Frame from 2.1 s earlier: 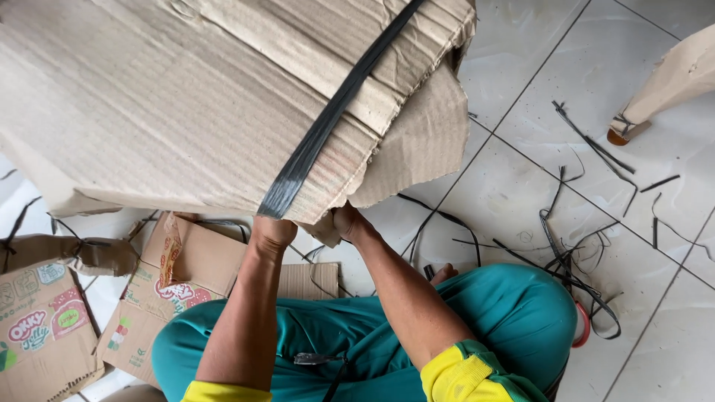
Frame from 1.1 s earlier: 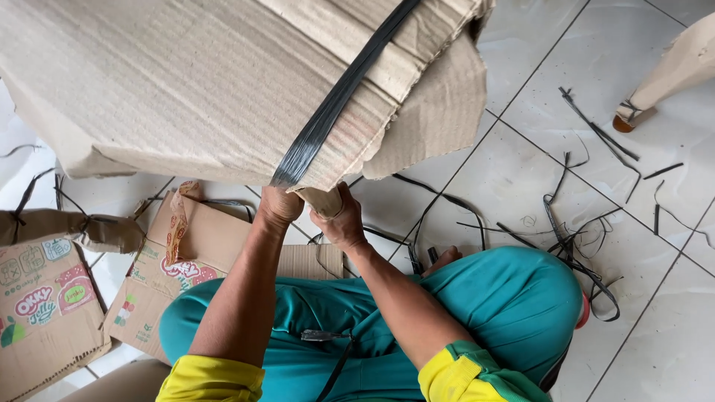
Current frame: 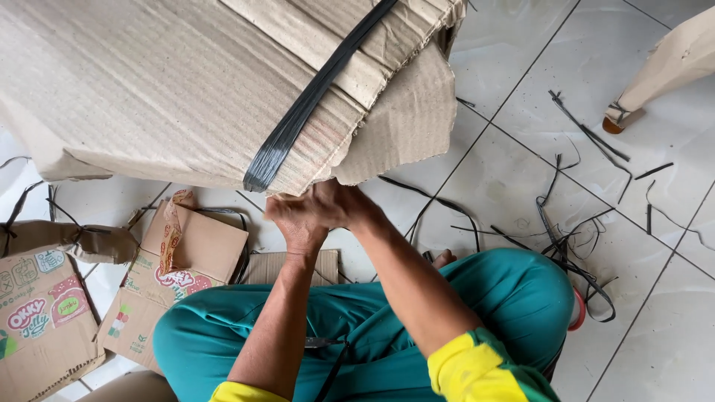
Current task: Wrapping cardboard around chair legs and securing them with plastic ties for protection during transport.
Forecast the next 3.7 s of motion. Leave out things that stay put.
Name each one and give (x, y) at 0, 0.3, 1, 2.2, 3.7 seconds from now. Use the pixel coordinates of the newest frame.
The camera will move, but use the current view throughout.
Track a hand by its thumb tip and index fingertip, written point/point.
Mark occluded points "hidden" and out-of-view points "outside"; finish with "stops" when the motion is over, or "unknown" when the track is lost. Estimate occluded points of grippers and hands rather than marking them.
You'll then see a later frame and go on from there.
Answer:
cardboard leg sleeve: (318, 195) (309, 203) (309, 210) hidden (312, 200)
long black plastic tie: (552, 234) (552, 234) (552, 234) (552, 234) (538, 199)
left hand: (319, 192)/(310, 194) (311, 180)/(299, 169) (316, 197)/(299, 183) (314, 196)/(306, 176) (307, 206)/(299, 173)
right hand: (285, 218)/(275, 146) (284, 189)/(268, 157) (279, 183)/(271, 161) (256, 197)/(261, 147) (547, 219)/(537, 214)

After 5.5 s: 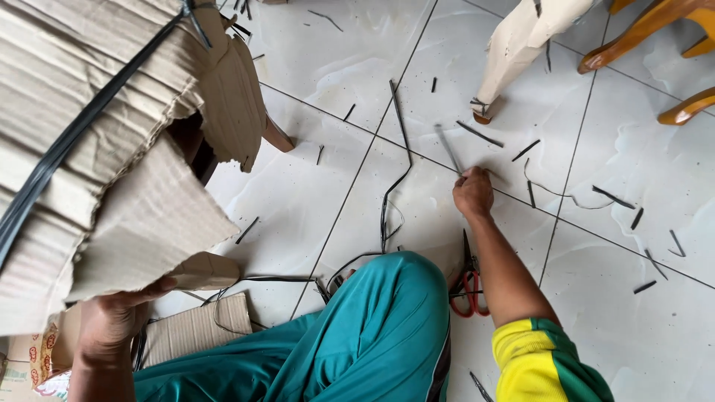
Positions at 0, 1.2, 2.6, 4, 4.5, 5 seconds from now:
cardboard leg sleeve: (195, 271) (157, 295) stops
long black plastic tie: (393, 188) (362, 216) (284, 295) (289, 301) (288, 311) (277, 300)
thin bent black plastic strip: (452, 156) (434, 190) stops
left hand: (164, 282)/(158, 268) (160, 319)/(103, 319) (284, 320)/(281, 318) (281, 318)/(283, 325) (272, 318)/(283, 327) (266, 316)/(275, 321)
right hand: (458, 176)/(464, 176) (350, 211)/(353, 209) (272, 300)/(280, 298) (276, 298)/(285, 298) (285, 298)/(286, 298) (278, 301)/(283, 298)

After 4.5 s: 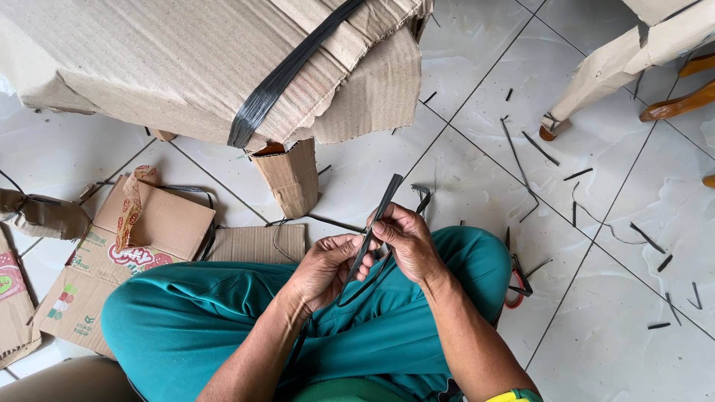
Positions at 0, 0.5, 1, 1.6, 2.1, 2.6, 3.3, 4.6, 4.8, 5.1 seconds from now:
cardboard leg sleeve: (288, 179) (288, 179) (288, 179) (288, 179) (288, 179) (288, 179) (288, 179) (282, 165) (273, 153) (279, 171)
long black plastic tie: (368, 238) (361, 226) (359, 232) (354, 230) (355, 232) (354, 231) (359, 239) (308, 143) (315, 220) (320, 224)
left hand: (359, 237)/(367, 248) (357, 233)/(362, 240) (353, 232)/(356, 242) (346, 224)/(350, 236) (352, 233)/(349, 235) (349, 231)/(348, 238) (116, 217)/(115, 227) (293, 149)/(246, 118) (291, 141)/(259, 120) (302, 149)/(266, 125)
right hand: (374, 223)/(372, 225) (366, 225)/(366, 226) (367, 224)/(363, 227) (365, 228)/(362, 231) (359, 232)/(358, 230) (359, 234)/(361, 233) (566, 169)/(567, 173) (296, 146)/(287, 140) (293, 129)/(279, 144) (284, 130)/(285, 140)

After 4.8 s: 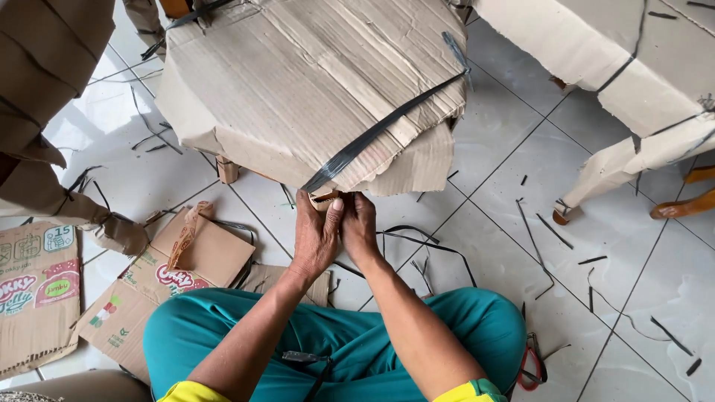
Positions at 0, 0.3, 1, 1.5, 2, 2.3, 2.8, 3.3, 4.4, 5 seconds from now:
cardboard leg sleeve: (324, 208) (325, 223) (327, 232) (330, 206) (324, 239) (325, 240) (318, 249) (320, 238) (323, 232) (330, 215)
long black plastic tie: (349, 268) (353, 272) (348, 208) (346, 262) (346, 267) (351, 272) (345, 206) (345, 199) (305, 221) (329, 223)
left hand: (342, 201)/(319, 182) (348, 208)/(321, 186) (312, 204)/(315, 181) (343, 205)/(325, 192) (342, 206)/(331, 183) (357, 199)/(343, 174) (343, 213)/(329, 173) (337, 198)/(329, 173) (299, 219)/(307, 219) (324, 219)/(331, 236)
right hand: (343, 192)/(330, 202) (337, 192)/(335, 199) (316, 209)/(328, 203) (327, 212)/(329, 210) (343, 215)/(335, 200) (334, 197)/(340, 203) (338, 182)/(337, 185) (315, 218)/(332, 213) (309, 206)/(334, 210) (347, 217)/(349, 207)

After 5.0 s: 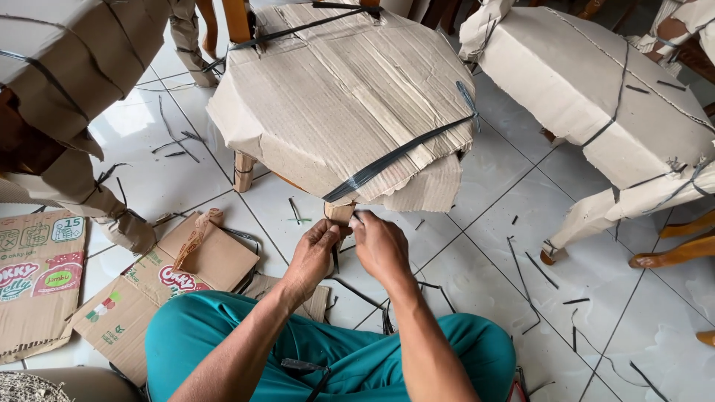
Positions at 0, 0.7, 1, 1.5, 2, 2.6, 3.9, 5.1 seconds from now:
long black plastic tie: (338, 232) (339, 244) (341, 241) (341, 252) (343, 236) (338, 230) (331, 223) (326, 220)
left hand: (336, 227)/(340, 243) (338, 226)/(338, 242) (341, 226)/(347, 236) (337, 229)/(341, 236) (339, 222)/(343, 232) (332, 226)/(326, 220) (284, 182)/(285, 203) (302, 243)/(306, 248)
right hand: (355, 229)/(357, 221) (345, 245)/(344, 247) (338, 250)/(329, 244) (348, 254)/(342, 262) (350, 239)/(344, 237) (358, 235)/(347, 226) (391, 215)/(377, 230) (389, 225)/(376, 238)

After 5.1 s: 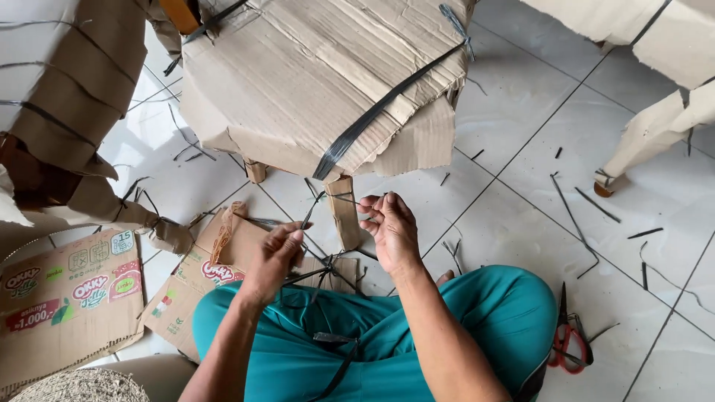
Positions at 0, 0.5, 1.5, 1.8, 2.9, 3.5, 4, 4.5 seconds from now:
long black plastic tie: (322, 198) (330, 207) (329, 206) (318, 203) (325, 223) (350, 237) (351, 227) (325, 225)
left hand: (301, 226)/(308, 230) (329, 220)/(335, 209) (327, 213)/(337, 228) (322, 215)/(327, 228) (311, 200)/(321, 207) (305, 167)/(316, 171) (297, 180)/(312, 190) (313, 230)/(316, 231)
right hand: (390, 191)/(379, 207) (350, 220)/(352, 227) (337, 204)/(332, 204) (334, 210)/(314, 204) (329, 238)/(320, 242) (369, 270)/(353, 261) (385, 269)/(374, 269) (577, 297)/(575, 290)

